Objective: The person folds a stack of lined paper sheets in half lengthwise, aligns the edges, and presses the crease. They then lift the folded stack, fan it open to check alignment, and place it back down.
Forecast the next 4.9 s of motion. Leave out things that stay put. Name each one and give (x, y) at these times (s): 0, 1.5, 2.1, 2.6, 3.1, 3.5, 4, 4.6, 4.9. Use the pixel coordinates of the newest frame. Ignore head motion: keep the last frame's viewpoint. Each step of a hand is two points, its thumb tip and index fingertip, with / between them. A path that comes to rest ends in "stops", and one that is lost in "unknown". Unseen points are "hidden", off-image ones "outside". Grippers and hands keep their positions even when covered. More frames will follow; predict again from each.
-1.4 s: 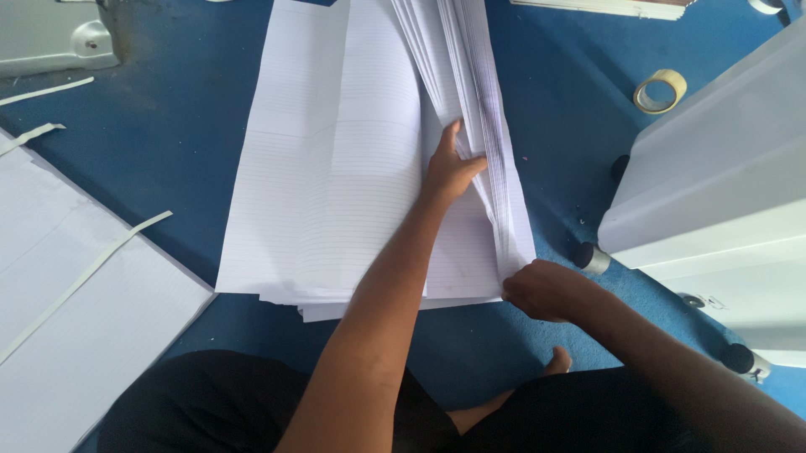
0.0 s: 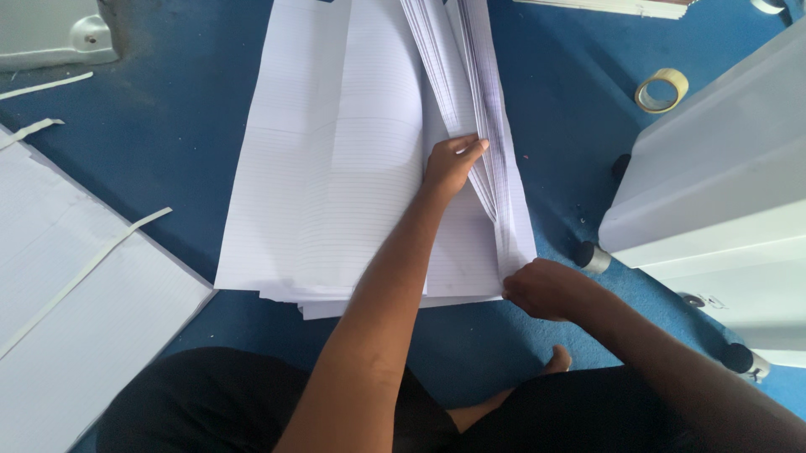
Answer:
left hand: (488, 144)/(482, 140) (493, 146)/(480, 137) (490, 156)/(478, 135) (480, 159)/(480, 135) (496, 149)/(482, 134) (488, 154)/(480, 133) (484, 150)/(484, 135) (493, 155)/(484, 140) (484, 155)/(469, 111)

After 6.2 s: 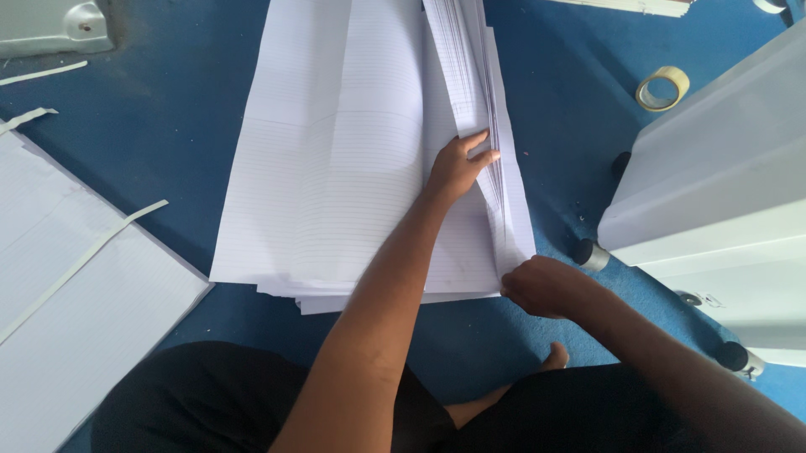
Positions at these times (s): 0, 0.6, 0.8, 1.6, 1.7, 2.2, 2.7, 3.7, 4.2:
stack of lined paper sheets: (409, 136) (411, 135) (410, 136) (407, 135) (406, 134) (397, 138) (387, 150) (390, 143) (393, 141)
left hand: (500, 154)/(486, 132) (490, 159)/(482, 155) (491, 156)/(485, 156) (482, 154)/(472, 157) (479, 147)/(469, 154) (428, 111)/(416, 128) (361, 105)/(349, 120) (486, 170)/(496, 170) (479, 169)/(474, 143)
right hand: (506, 296)/(526, 300) (505, 298)/(526, 302) (511, 298)/(527, 300) (493, 279)/(526, 289) (497, 260)/(523, 274) (468, 227)/(479, 218) (397, 245)/(413, 202) (397, 245)/(404, 211) (463, 242)/(463, 228)

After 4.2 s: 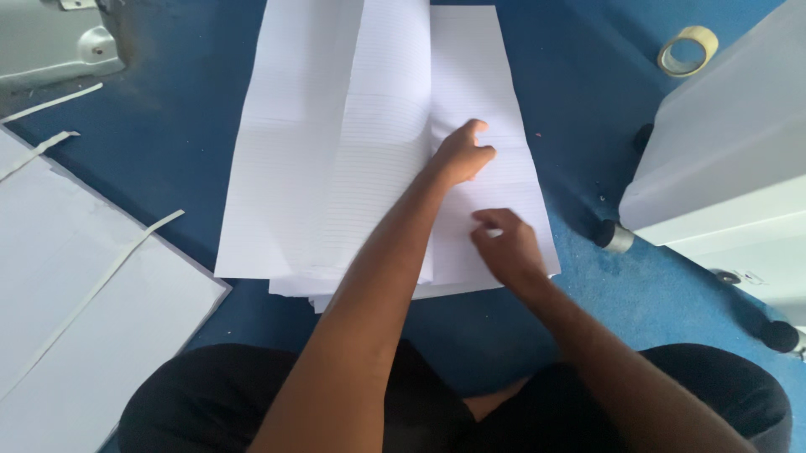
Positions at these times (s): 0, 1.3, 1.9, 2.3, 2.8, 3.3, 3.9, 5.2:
left hand: (489, 152)/(483, 126) (486, 124)/(474, 119) (488, 138)/(489, 139) (484, 115)/(478, 131) (474, 107)/(472, 124) (462, 98)/(468, 122) (458, 100)/(471, 126) (493, 114)/(488, 123)
right hand: (477, 231)/(476, 216) (530, 214)/(559, 198) (555, 246)/(559, 272) (502, 250)/(529, 264) (517, 276)/(531, 283) (520, 279)/(543, 286) stops

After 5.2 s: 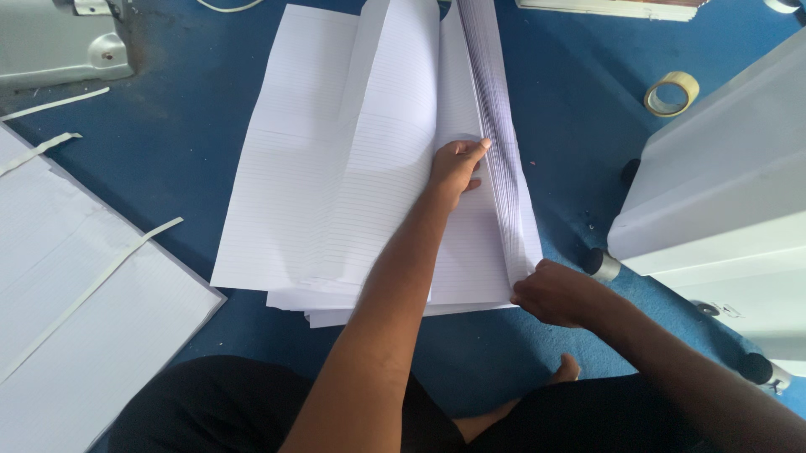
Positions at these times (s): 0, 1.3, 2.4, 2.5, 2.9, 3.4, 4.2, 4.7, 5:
left hand: (490, 142)/(484, 150) (487, 151)/(483, 160) (499, 150)/(494, 153) (498, 151)/(493, 152) (490, 155)/(490, 165) (488, 154)/(486, 161) (477, 159)/(486, 143) (498, 145)/(488, 144) (496, 149)/(491, 147)

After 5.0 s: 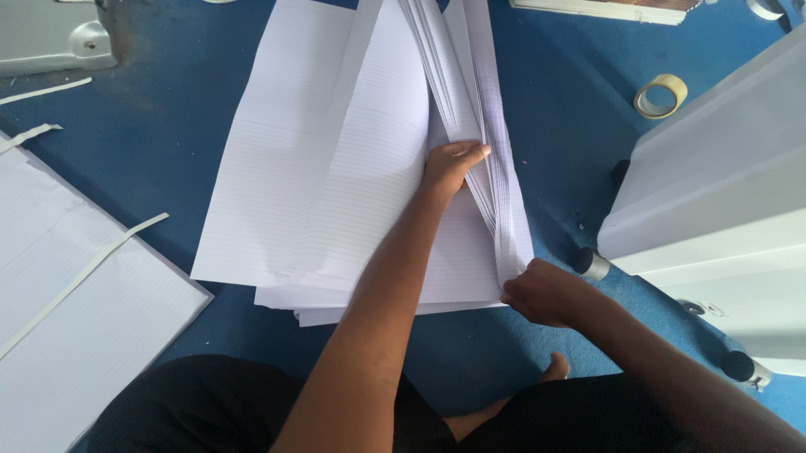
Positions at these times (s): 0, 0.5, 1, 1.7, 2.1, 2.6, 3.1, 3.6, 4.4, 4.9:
stack of lined paper sheets: (398, 143) (398, 144) (393, 147) (387, 151) (387, 155) (385, 155) (381, 157) (381, 153) (390, 154) (401, 156)
left hand: (488, 149)/(483, 148) (483, 151)/(481, 155) (476, 150)/(480, 158) (438, 170)/(426, 116) (427, 175)/(355, 120) (452, 178)/(387, 116) (481, 197)/(431, 131) (510, 219)/(506, 198) (529, 278)/(525, 279) (548, 318)/(527, 282)
right hand: (503, 302)/(529, 307) (506, 300)/(529, 307) (481, 235)/(517, 199) (510, 206)/(504, 195) (503, 204)/(503, 196) (481, 211)/(491, 187) (500, 208)/(499, 187) (514, 222)/(517, 212) (544, 220)/(523, 222) (521, 247)/(526, 219)

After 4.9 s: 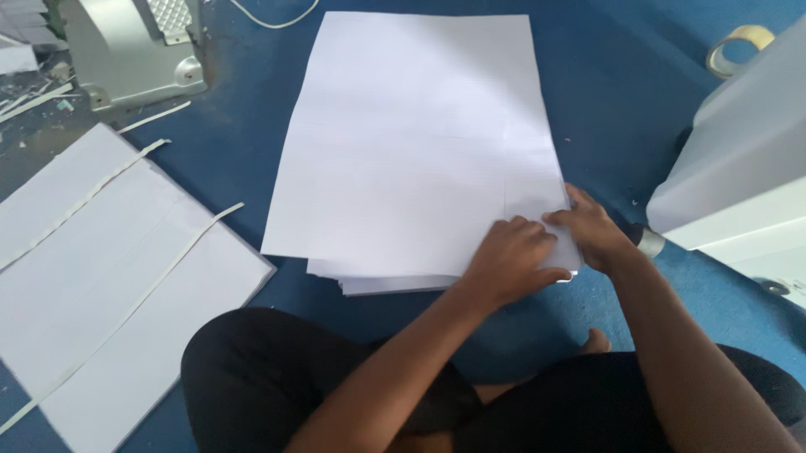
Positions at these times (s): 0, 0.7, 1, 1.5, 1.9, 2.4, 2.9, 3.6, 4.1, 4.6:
stack of lined paper sheets: (421, 133) (419, 138) (416, 137) (424, 141) (430, 143) (433, 139) (432, 140) (436, 144) (429, 145) (430, 148)
left hand: (568, 281)/(549, 247) (533, 316)/(491, 219) (478, 282)/(493, 239) (521, 250)/(504, 257) (547, 242)/(536, 244) (553, 244)/(545, 241) (554, 249)/(538, 264) (336, 242)/(354, 232) (292, 204)/(310, 218) (336, 224)/(315, 219)
right hand: (545, 214)/(556, 188) (540, 218)/(546, 190) (539, 219)/(547, 190) (539, 218)/(548, 190) (558, 203)/(553, 191) (541, 208)/(548, 190) (538, 218)/(554, 199) (550, 216)/(560, 203) (537, 226)/(544, 231) (523, 218)/(564, 212)

